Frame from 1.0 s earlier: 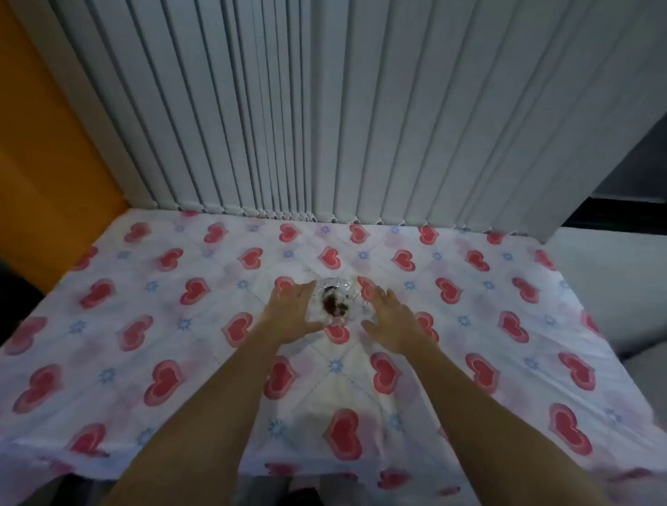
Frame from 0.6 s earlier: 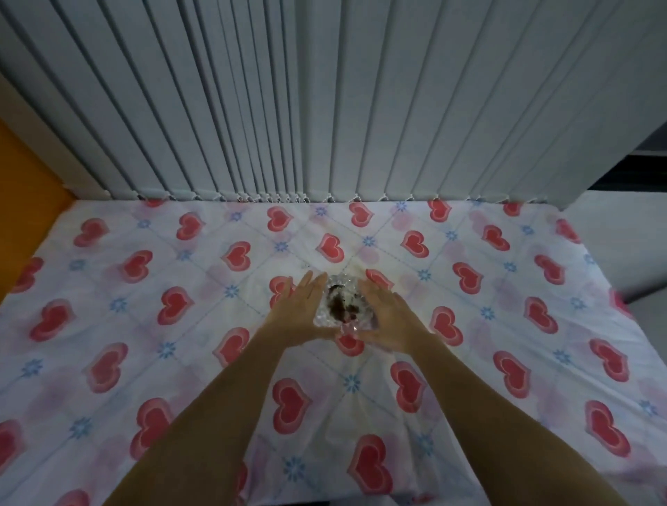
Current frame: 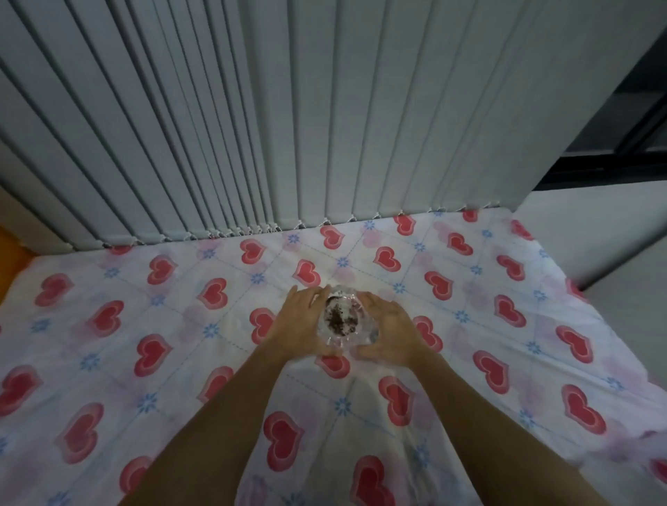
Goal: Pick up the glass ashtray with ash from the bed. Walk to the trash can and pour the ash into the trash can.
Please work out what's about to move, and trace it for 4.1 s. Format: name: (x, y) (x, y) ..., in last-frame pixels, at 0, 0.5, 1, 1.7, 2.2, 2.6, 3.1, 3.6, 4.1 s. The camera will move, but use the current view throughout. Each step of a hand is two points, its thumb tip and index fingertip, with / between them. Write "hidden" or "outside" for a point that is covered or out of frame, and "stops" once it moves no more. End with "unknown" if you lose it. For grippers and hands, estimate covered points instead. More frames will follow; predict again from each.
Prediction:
clear glass ashtray: (343, 317) (581, 379) outside outside outside outside outside outside outside
left hand: (343, 353)/(327, 285) (567, 425)/(568, 327) outside outside outside outside outside outside outside
right hand: (347, 350)/(358, 289) (575, 426)/(613, 357) outside outside outside outside outside outside outside

